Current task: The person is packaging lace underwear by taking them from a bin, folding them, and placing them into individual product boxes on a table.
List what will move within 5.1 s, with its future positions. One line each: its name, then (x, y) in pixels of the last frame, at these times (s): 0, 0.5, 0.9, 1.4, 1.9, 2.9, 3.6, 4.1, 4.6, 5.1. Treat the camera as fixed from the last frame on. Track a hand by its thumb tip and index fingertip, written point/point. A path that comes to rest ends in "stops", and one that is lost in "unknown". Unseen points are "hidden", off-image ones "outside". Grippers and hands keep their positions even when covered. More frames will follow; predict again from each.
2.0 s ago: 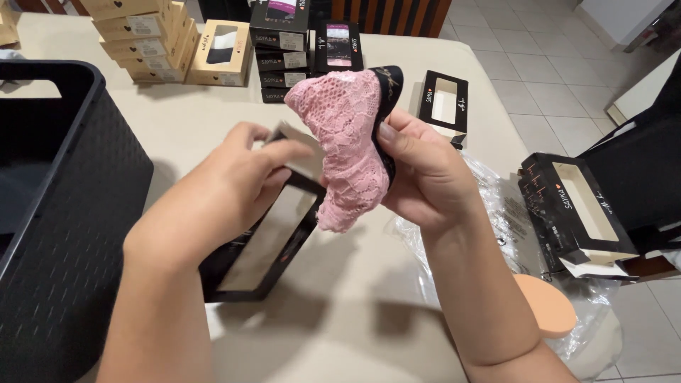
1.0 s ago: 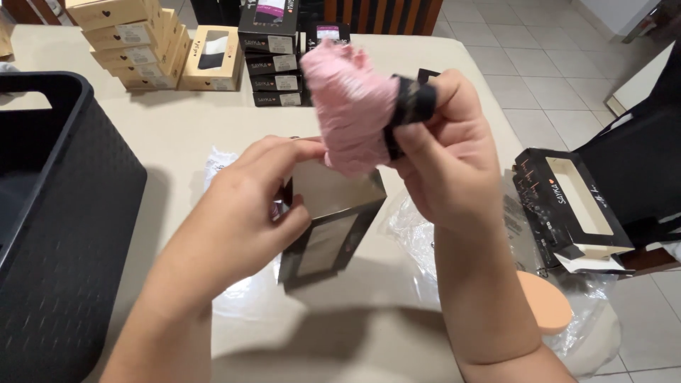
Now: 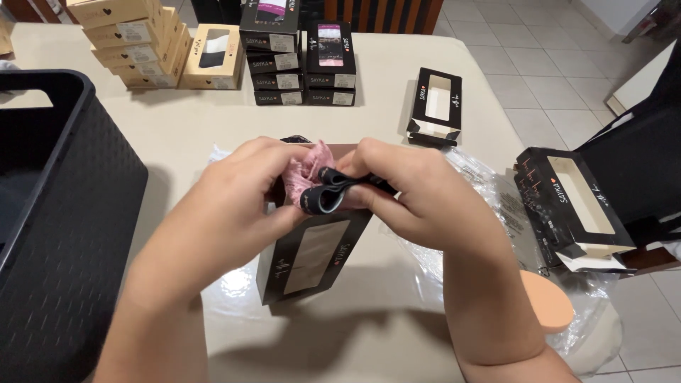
pink lace underwear with black waistband: (317, 183) (330, 216) (335, 211) (330, 215) (341, 239) (351, 240) (373, 210) (350, 238) (303, 255) (292, 262)
black Sayka window box: (313, 245) (314, 249) (315, 252) (327, 250) (341, 247) (341, 250) (343, 216) (312, 227) (305, 236) (331, 258)
left hand: (298, 204)/(320, 167) (316, 245)/(305, 222) (323, 233)/(322, 199) (333, 231)/(318, 203) (338, 250)/(311, 240) (355, 254)/(320, 244) (277, 289)/(276, 229) (240, 217)/(251, 190) (229, 212)/(248, 185) (259, 226)/(274, 199)
right hand: (348, 190)/(342, 182) (357, 210)/(364, 206) (363, 216)/(368, 211) (355, 221)/(350, 214) (371, 228)/(361, 241) (366, 241)/(364, 245) (402, 176)/(399, 180) (386, 234)/(376, 213) (354, 243)/(342, 239) (351, 236)/(331, 236)

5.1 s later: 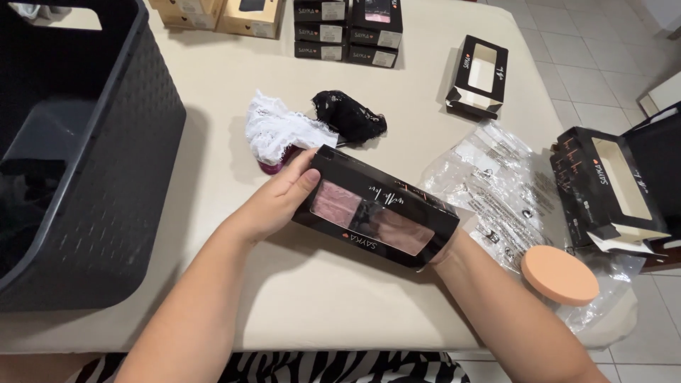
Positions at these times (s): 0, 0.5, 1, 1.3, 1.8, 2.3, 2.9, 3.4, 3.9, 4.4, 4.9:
pink lace underwear with black waistband: (343, 206) (321, 179) (337, 188) (342, 195) (334, 189) (335, 191) (309, 217) stops
black Sayka window box: (372, 211) (355, 183) (374, 194) (382, 199) (375, 195) (378, 193) (345, 227) (330, 233) (332, 232) (337, 229) (351, 226)
white lace underwear with purple waistband: (282, 132) (282, 132) (282, 132) (282, 132) (282, 132) (282, 132) (282, 132) (282, 132) (287, 128) (253, 128) (428, 208)
left hand: (309, 170)/(321, 148) (289, 143)/(300, 131) (296, 160)/(305, 143) (314, 164)/(324, 145) (300, 161)/(310, 147) (311, 163)/(326, 147) (280, 195)/(284, 193) (285, 160)/(259, 119) (282, 152)/(240, 113) (234, 143)/(226, 100) (342, 156)/(442, 103)
right hand: (393, 193)/(372, 191) (411, 177)/(372, 172) (426, 191)/(380, 178) (416, 181)/(369, 185) (414, 176)/(369, 180) (413, 185)/(370, 187) (403, 227)/(405, 226) (369, 242)/(392, 243) (367, 229)/(381, 231) (369, 229)/(370, 225) (419, 136)/(400, 116)

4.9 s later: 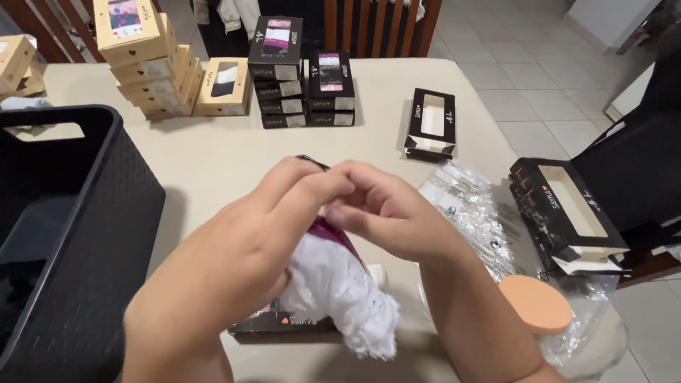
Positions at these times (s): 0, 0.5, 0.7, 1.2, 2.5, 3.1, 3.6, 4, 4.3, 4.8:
white lace underwear with purple waistband: (338, 282) (317, 267) (320, 241) (324, 250) (305, 231) (303, 228) (301, 237) (305, 228) (305, 219) (308, 246)
left hand: (272, 238)/(345, 185) (241, 252)/(296, 192) (266, 267)/(298, 198) (324, 224)/(315, 230) (270, 208)/(250, 221) (275, 217)/(273, 206) (261, 217)/(277, 196) (262, 212)/(245, 219) (269, 220)/(259, 205) (291, 253)/(259, 258)
right hand: (334, 213)/(321, 195) (322, 238)/(313, 212) (338, 216)/(330, 197) (326, 222)/(311, 210) (353, 193)/(338, 190) (360, 181)/(340, 167) (344, 209)/(339, 184) (345, 196)/(345, 191) (350, 189)/(346, 188) (347, 196)/(344, 202)

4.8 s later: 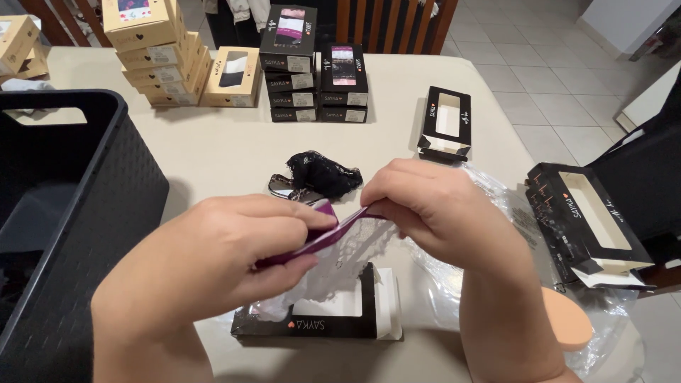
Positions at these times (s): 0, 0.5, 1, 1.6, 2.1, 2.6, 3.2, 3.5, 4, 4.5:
white lace underwear with purple waistband: (330, 255) (338, 302) (330, 253) (331, 241) (333, 245) (343, 248) (341, 251) (320, 236) (319, 240) (332, 258)
left hand: (311, 262)/(274, 265) (312, 309)/(309, 295) (289, 265)/(265, 255) (279, 232)/(279, 225) (282, 236)/(284, 227) (292, 249)/(301, 230) (283, 245)/(292, 226) (271, 207)/(270, 203) (285, 222)/(276, 216) (299, 251)/(290, 241)
right hand: (372, 200)/(368, 206) (363, 278)/(356, 275) (369, 228)/(364, 216) (375, 218)/(344, 195) (373, 213)/(364, 210) (383, 194)/(368, 198) (396, 196)/(396, 202) (381, 211)/(391, 204) (380, 217)/(373, 194) (390, 211)/(347, 219)

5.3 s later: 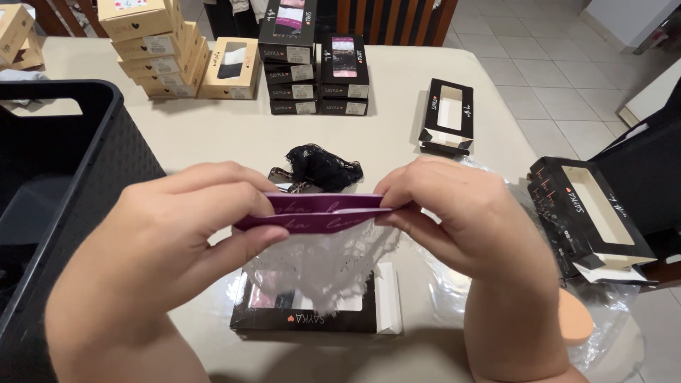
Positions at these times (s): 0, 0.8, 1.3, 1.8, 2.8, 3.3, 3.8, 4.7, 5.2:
white lace underwear with purple waistband: (323, 243) (330, 244) (325, 245) (331, 238) (327, 218) (333, 214) (341, 219) (351, 279) (351, 225)
left hand: (281, 229)/(260, 229) (318, 229)/(317, 219) (307, 229)/(307, 219) (309, 233)/(301, 231) (315, 211)/(296, 209) (311, 202)/(301, 191) (325, 214)/(312, 210) (353, 282)/(319, 279) (340, 221)/(324, 203)
right hand: (383, 215)/(388, 210) (392, 204)/(375, 210) (388, 210)/(371, 210) (382, 229)/(369, 220) (350, 209)/(364, 201) (362, 188)/(348, 169) (361, 190)/(340, 185) (369, 263)/(363, 264) (360, 216)/(370, 208)

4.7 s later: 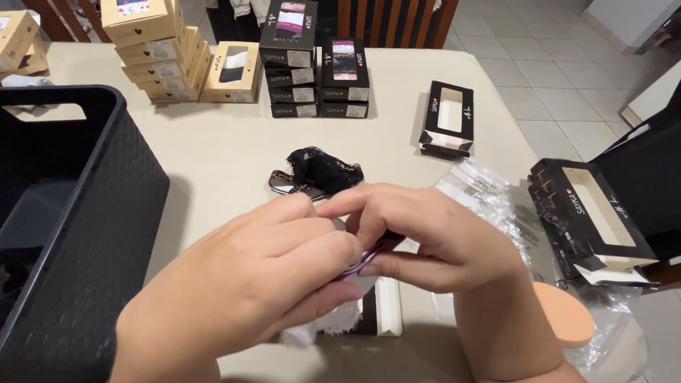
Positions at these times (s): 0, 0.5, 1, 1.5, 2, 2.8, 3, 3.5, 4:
white lace underwear with purple waistband: (351, 274) (351, 222) (355, 223) (354, 239) (380, 205) (387, 151) (390, 136) (345, 225) (353, 179)
left hand: (354, 278)/(320, 275) (340, 219)/(325, 202) (346, 214)/(323, 193) (344, 211)/(338, 195) (351, 226)/(337, 204) (293, 209)/(300, 214) (292, 196)/(305, 196) (318, 216)/(311, 222) (280, 144)/(295, 131)
right hand: (369, 259)/(363, 261) (360, 215)/(370, 206) (370, 202)/(365, 177) (360, 220)/(372, 199) (396, 167)/(389, 153) (459, 93)/(456, 85) (455, 97)/(443, 88) (368, 192)/(356, 182) (383, 149)/(385, 144)

